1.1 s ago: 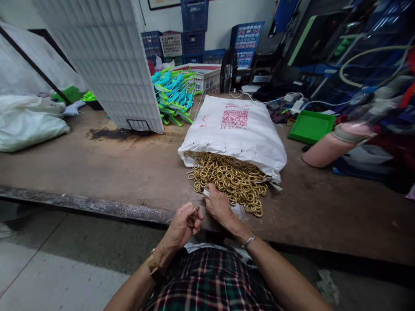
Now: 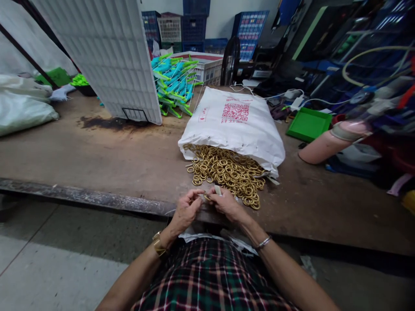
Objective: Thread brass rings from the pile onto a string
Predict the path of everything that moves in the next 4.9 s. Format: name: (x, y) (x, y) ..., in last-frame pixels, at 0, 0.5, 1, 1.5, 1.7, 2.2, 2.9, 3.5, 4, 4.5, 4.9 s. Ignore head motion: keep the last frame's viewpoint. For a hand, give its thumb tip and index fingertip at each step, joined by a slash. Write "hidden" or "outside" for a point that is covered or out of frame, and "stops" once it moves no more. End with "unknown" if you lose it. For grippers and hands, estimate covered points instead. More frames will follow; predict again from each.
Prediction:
small white-handled snips: (218, 190) (214, 193) (214, 192) (206, 201) (206, 201) (198, 184) (200, 182) (220, 192) (217, 194) (220, 196) (211, 203)
string of brass rings: (193, 202) hidden hidden hidden hidden (189, 214) (186, 210) hidden hidden hidden hidden
left hand: (203, 198)/(205, 193) (204, 197)/(204, 201) (205, 198)/(204, 205) (203, 197)/(201, 203) (202, 197)/(199, 205) (195, 197)/(197, 204) (191, 198)/(189, 202) (204, 196)/(204, 197) (208, 202)/(208, 206) stops
right hand: (209, 196)/(209, 197) (205, 195)/(208, 202) (208, 195)/(208, 203) (210, 207)/(204, 203) (211, 205)/(206, 200) (200, 187)/(198, 180) (202, 185)/(202, 182) (210, 195)/(210, 199) (209, 196)/(211, 205) (214, 196)/(213, 203) (214, 207)/(208, 205)

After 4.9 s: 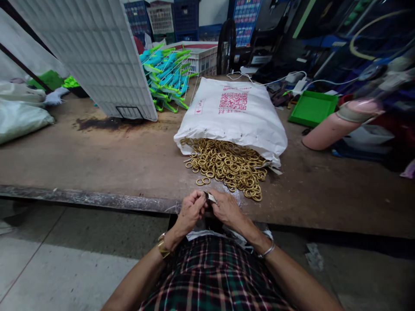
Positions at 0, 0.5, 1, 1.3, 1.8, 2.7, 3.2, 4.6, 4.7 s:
small white-handled snips: (211, 198) (210, 190) (203, 182) (216, 182) (216, 188) (215, 188) (206, 198) (216, 185) (216, 187)
string of brass rings: hidden hidden (188, 212) (191, 210) hidden hidden hidden (187, 201) (191, 202)
brass ring: (206, 196) (208, 205) hidden hidden hidden hidden hidden hidden hidden
brass ring: (206, 181) (206, 181) (207, 182) (207, 183) (202, 193) (203, 196) (200, 198) hidden hidden
brass ring: (200, 182) (200, 182) (200, 182) (200, 182) (200, 182) (200, 182) (200, 182) (206, 192) (206, 195)
left hand: (207, 195)/(205, 202) (206, 205)/(206, 214) (191, 197)/(194, 200) (197, 194)/(197, 194) (200, 192)/(200, 198) (201, 196)/(202, 202) (199, 196)/(199, 203) (199, 195)/(199, 193) (203, 199)/(205, 193)
right hand: (214, 201)/(208, 200) (214, 195)/(209, 190) (209, 185)/(206, 183) (208, 183)/(208, 186) (206, 190)/(206, 192) (208, 191)/(208, 199) (211, 205)/(204, 201) (207, 189)/(208, 190) (207, 193)/(207, 192)

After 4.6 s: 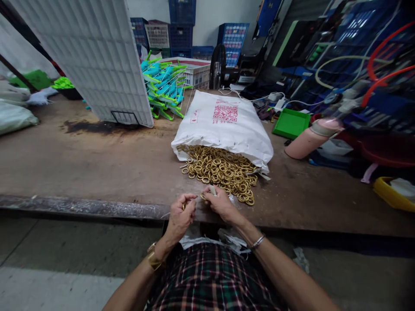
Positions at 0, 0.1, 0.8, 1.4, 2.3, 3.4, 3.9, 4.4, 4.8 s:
small white-handled snips: (213, 190) (213, 192) (209, 196) (202, 204) (203, 184) (205, 189) (210, 191) (209, 197) (212, 199)
string of brass rings: (185, 206) (189, 207) hidden hidden (187, 218) (184, 216) (183, 203) (186, 209) hidden
brass ring: (203, 197) (203, 199) (200, 204) (197, 203) hidden hidden hidden hidden hidden
brass ring: hidden hidden hidden hidden hidden hidden (201, 194) (199, 203) (202, 208)
left hand: (197, 200)/(196, 198) (201, 204)/(202, 198) (202, 201)/(201, 207) (197, 200)/(197, 206) (192, 201)/(193, 205) (187, 200)/(188, 205) (194, 197)/(193, 195) (199, 203)/(201, 208) (203, 208)/(203, 212)
right hand: (204, 194)/(204, 195) (204, 198)/(204, 197) (201, 197)/(203, 207) (206, 208)/(201, 208) (205, 186)/(206, 183) (203, 191)/(205, 187) (200, 193)/(203, 198) (200, 198)/(201, 204) (203, 201)/(205, 211)

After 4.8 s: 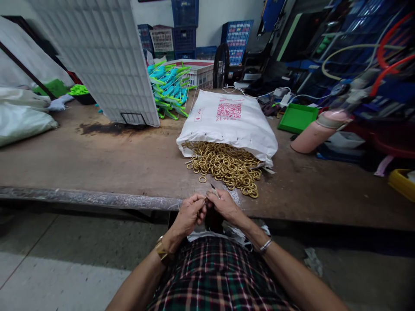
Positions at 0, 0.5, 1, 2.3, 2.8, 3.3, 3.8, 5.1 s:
small white-handled snips: (215, 191) (222, 191) (214, 202) (213, 190) (215, 191) (220, 194) (210, 203) (251, 250)
brass ring: (202, 179) (202, 179) (202, 179) (205, 192) (207, 199) (208, 198) (206, 200) hidden
left hand: (207, 198)/(207, 203) (210, 199)/(210, 205) (215, 197)/(212, 203) (199, 190)/(198, 192) (210, 198)/(211, 205) (207, 196)/(206, 203) (206, 198)/(205, 205) (216, 217)/(218, 216)
right hand: (207, 193)/(209, 202) (214, 194)/(214, 202) (220, 206)/(215, 202) (207, 190)/(207, 191) (207, 192)/(211, 203) (212, 194)/(213, 202) (215, 208)/(208, 204) (251, 254)/(241, 242)

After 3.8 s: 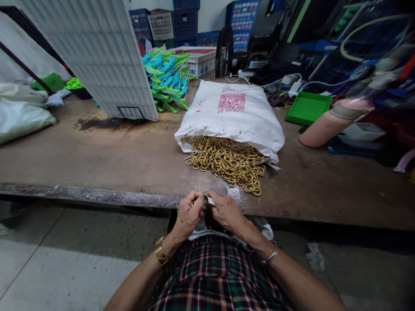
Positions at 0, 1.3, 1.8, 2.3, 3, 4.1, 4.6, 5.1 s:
small white-handled snips: (210, 200) (252, 248) (272, 202) (235, 185) (237, 184) (235, 189) (224, 197) (230, 196)
second string of brass rings: hidden hidden hidden hidden (224, 183) (222, 193) (221, 193) (223, 203)
open white collecting sack: (210, 232) (210, 232) (239, 241) (236, 235) (223, 234) stops
left hand: (205, 196)/(204, 203) (216, 214)/(218, 213) (242, 241)/(246, 234) (255, 254)/(260, 243) (227, 190)/(224, 182) (223, 193)/(223, 198) (222, 192)/(221, 198) (223, 204)/(223, 211)
right hand: (214, 206)/(208, 202) (252, 252)/(242, 240) (265, 199)/(262, 193) (235, 185)/(237, 183) (229, 181)/(224, 183) (226, 187)/(225, 195) (226, 201)/(221, 201) (233, 201)/(228, 195)

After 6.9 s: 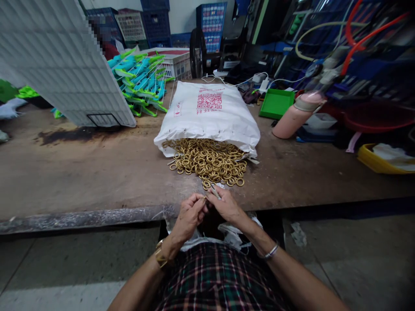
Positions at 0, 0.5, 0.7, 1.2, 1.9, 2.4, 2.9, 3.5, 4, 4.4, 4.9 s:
small white-handled snips: (215, 192) (210, 201) (209, 201) (216, 191) (218, 186) (216, 194) (215, 191) (215, 194) (207, 200) (207, 202) (211, 187)
brass ring: hidden (213, 186) (213, 186) hidden hidden (205, 196) (204, 197) (204, 196) (201, 198) (201, 200) (198, 206)
left hand: (206, 197)/(206, 205) (204, 196)/(204, 202) (205, 197)/(204, 203) (207, 203)/(208, 210) (197, 195)/(198, 199) (205, 196)/(205, 200) (205, 197)/(207, 202) (202, 196)/(202, 204) (202, 196)/(201, 204) (202, 199)/(200, 208) (198, 200)/(200, 207)
right hand: (207, 194)/(210, 200) (212, 204)/(208, 206) (212, 205)/(208, 205) (218, 196)/(216, 192) (219, 187)/(218, 186) (208, 193)/(208, 198) (207, 192)/(208, 203) (209, 194)/(206, 200) (210, 204)/(204, 203) (211, 207)/(206, 205) (210, 189)/(211, 184)

